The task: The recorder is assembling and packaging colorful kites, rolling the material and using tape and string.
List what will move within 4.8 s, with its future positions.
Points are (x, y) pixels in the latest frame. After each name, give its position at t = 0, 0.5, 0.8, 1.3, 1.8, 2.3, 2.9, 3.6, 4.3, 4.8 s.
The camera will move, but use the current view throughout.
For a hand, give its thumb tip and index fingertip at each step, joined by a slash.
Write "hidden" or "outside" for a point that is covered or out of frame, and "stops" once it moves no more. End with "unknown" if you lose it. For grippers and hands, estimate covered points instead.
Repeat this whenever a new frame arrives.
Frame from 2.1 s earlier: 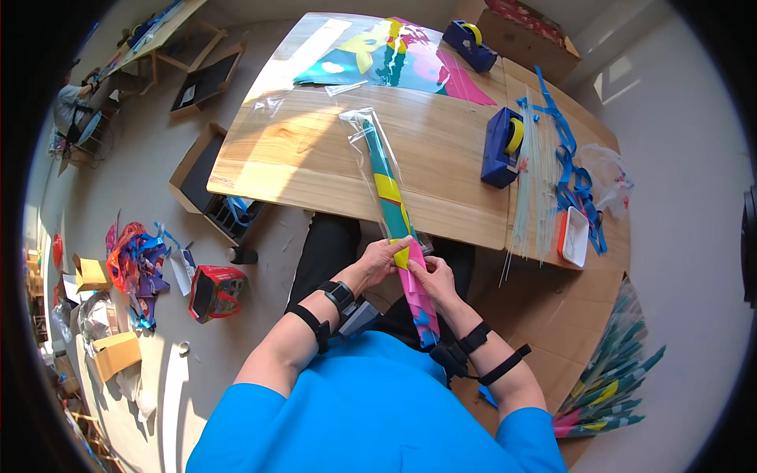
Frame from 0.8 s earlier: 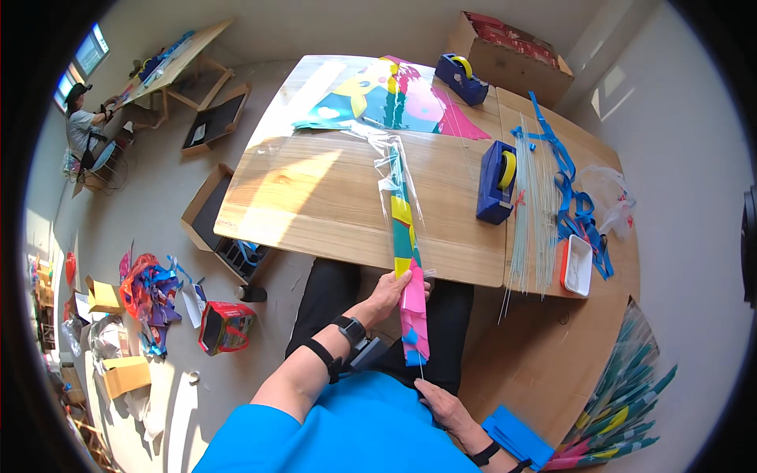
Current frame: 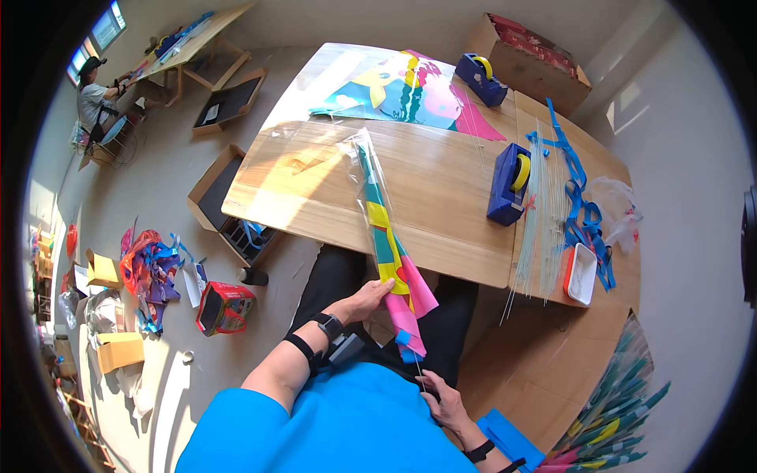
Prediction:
rolled teal, yellow and pink kite: (389, 251) (384, 252) (395, 258) (440, 226) (441, 202) (417, 241) (422, 244) (426, 240) (425, 244) (421, 231)
long clear plastic sleeve: (378, 210) (371, 209) (387, 216) (448, 179) (451, 147) (423, 161) (424, 167) (431, 166) (432, 165) (419, 161)
left hand: (393, 279)/(404, 288) (389, 274)/(399, 282) (402, 282)/(408, 292) (426, 227)/(433, 219) (437, 240)/(442, 240) (424, 263)/(423, 262) (428, 259)/(427, 257) (429, 259)/(429, 260) (426, 262)/(427, 264) (419, 255)/(426, 262)
right hand: (421, 395)/(424, 372) (465, 313)/(449, 315) (416, 285)/(407, 289) (432, 278)/(429, 276) (432, 265)/(431, 264) (414, 278)/(421, 285) (412, 379)/(414, 369) (412, 387)/(409, 375) (413, 382)/(405, 371) (410, 373)/(414, 358)

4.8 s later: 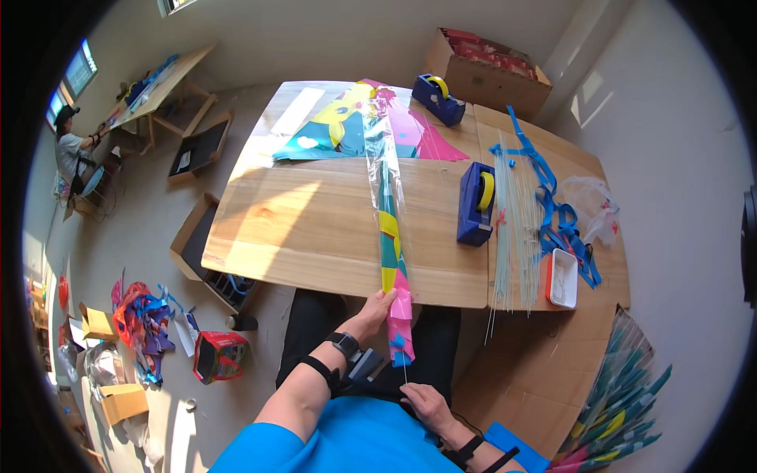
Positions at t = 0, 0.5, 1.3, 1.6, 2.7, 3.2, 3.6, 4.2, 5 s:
rolled teal, yellow and pink kite: (394, 266) (378, 247) (376, 239) (369, 232) (346, 183) stops
long clear plastic sleeve: (386, 195) (367, 201) (367, 203) (365, 215) (346, 183) stops
left hand: (396, 288)/(405, 293) (392, 303)/(396, 315) (385, 300)/(385, 308) (382, 318)/(383, 325) (365, 268)/(375, 248) (374, 274)/(383, 253) (372, 272)/(384, 254) (373, 273)/(385, 254) (368, 274)/(386, 260)
right hand: (403, 401)/(404, 387) (420, 372)/(421, 359) (418, 360)/(421, 350) (408, 343)/(420, 341) (386, 285)/(401, 269) (408, 283)/(396, 263) (399, 287)/(392, 274) (404, 355)/(405, 352) (407, 275)/(400, 266)

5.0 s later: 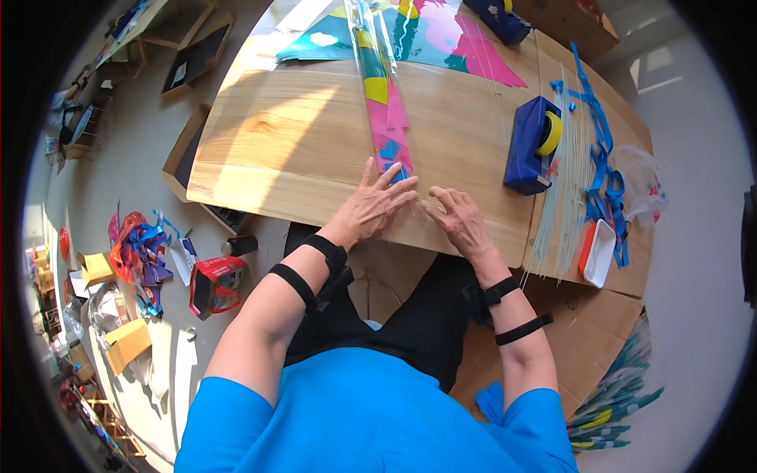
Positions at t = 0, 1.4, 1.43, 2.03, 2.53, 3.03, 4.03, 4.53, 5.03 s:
rolled teal, yellow and pink kite: (376, 90) (376, 90) (376, 90) (376, 90) (376, 90) (377, 142) outside hidden hidden
long clear plastic sleeve: (376, 90) (377, 96) (377, 96) (376, 95) (377, 98) (374, 139) outside hidden hidden
left hand: (389, 207)/(413, 193) (389, 218)/(381, 227) (389, 218)/(381, 227) (387, 214)/(377, 207) (389, 254)/(397, 217) (388, 244)/(388, 244) (368, 280)/(375, 271) (363, 264)/(370, 257) (374, 209)/(380, 179)
right hand: (438, 216)/(430, 205) (424, 212)/(430, 221) (424, 212)/(430, 220) (426, 211)/(436, 211) (395, 245)/(415, 209) (422, 228)/(403, 244) (591, 460)/(595, 463) (523, 307)/(525, 306) (432, 162)/(433, 148)

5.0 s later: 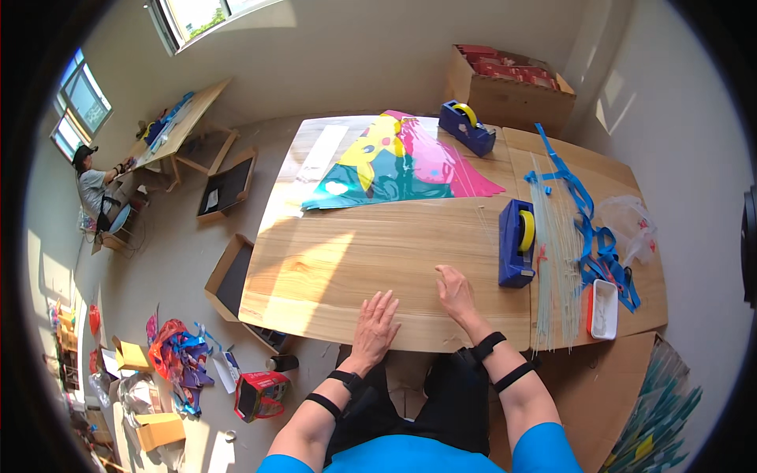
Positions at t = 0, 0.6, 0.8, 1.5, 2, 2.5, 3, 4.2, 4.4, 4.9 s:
Pikachu-print kite sheet: (396, 168) (396, 168) (390, 174) (399, 163) (357, 244) (355, 314) (359, 326) (355, 324) (380, 331) (363, 312)
left hand: (397, 326)/(398, 303) (408, 336)/(408, 315) (408, 337)/(407, 323) (408, 335)/(408, 315) (373, 335)/(371, 326) (308, 364)/(307, 360) (349, 372)/(332, 347) (361, 349)/(367, 346) (255, 358)/(266, 360) (243, 412)/(237, 410)
right hand: (438, 281)/(437, 270) (327, 205)/(331, 193) (312, 216)/(319, 199) (330, 173)/(334, 169) (321, 333)/(317, 322) (454, 344)/(438, 358) (439, 358)/(441, 361) (440, 338)/(442, 344) (506, 301)/(502, 309) (524, 174)/(522, 181)

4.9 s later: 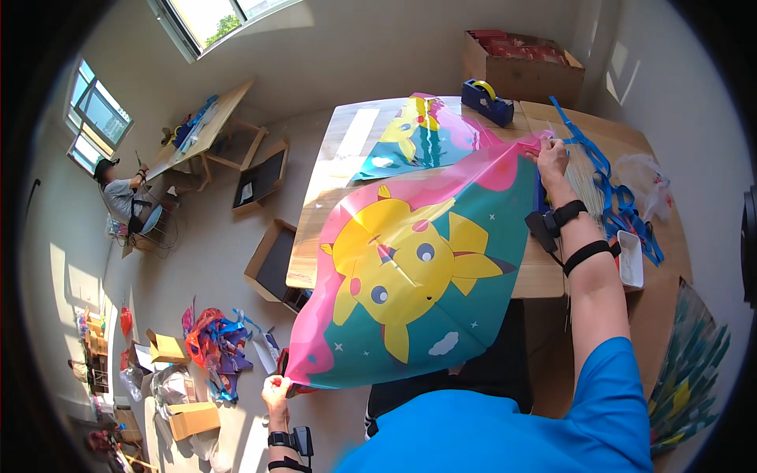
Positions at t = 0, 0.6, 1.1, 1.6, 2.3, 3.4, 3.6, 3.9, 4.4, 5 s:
Pikachu-print kite sheet: (408, 266) (410, 244) (434, 248) (437, 258) (431, 259) (435, 249) (432, 246) (431, 247) (421, 251) (424, 249)
left hand: (287, 379)/(281, 378) (359, 283)/(347, 265) (382, 276)/(365, 260) (412, 294)/(400, 262) (405, 295)/(383, 261) (452, 241)/(446, 215) (478, 247)/(474, 225) (466, 225)/(456, 201) (407, 291)/(372, 260) (405, 294)/(360, 269)
right hand: (540, 134)/(540, 141) (449, 243)/(458, 216) (492, 298)/(487, 279) (463, 292)/(464, 271) (449, 277)/(454, 250) (483, 331)/(485, 309) (478, 318)/(487, 292) (479, 335)/(490, 309) (488, 279)/(513, 254) (405, 259)/(411, 230)

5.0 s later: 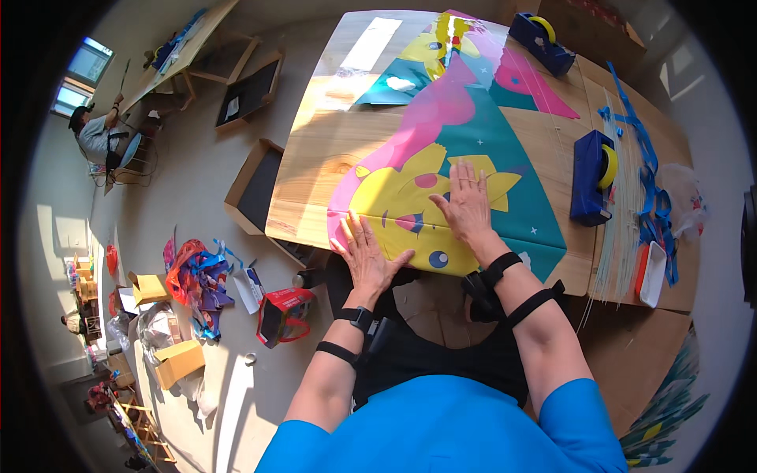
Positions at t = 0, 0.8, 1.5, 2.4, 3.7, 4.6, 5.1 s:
thin pale kite rod: hidden hidden hidden hidden (550, 168) (521, 254) (504, 302)
right hand: (417, 211)/(430, 175) (512, 251)/(534, 223) (506, 257)/(525, 228) (407, 232)/(410, 197) (555, 163)/(556, 162) (643, 283)/(643, 281) (641, 268)/(641, 267)

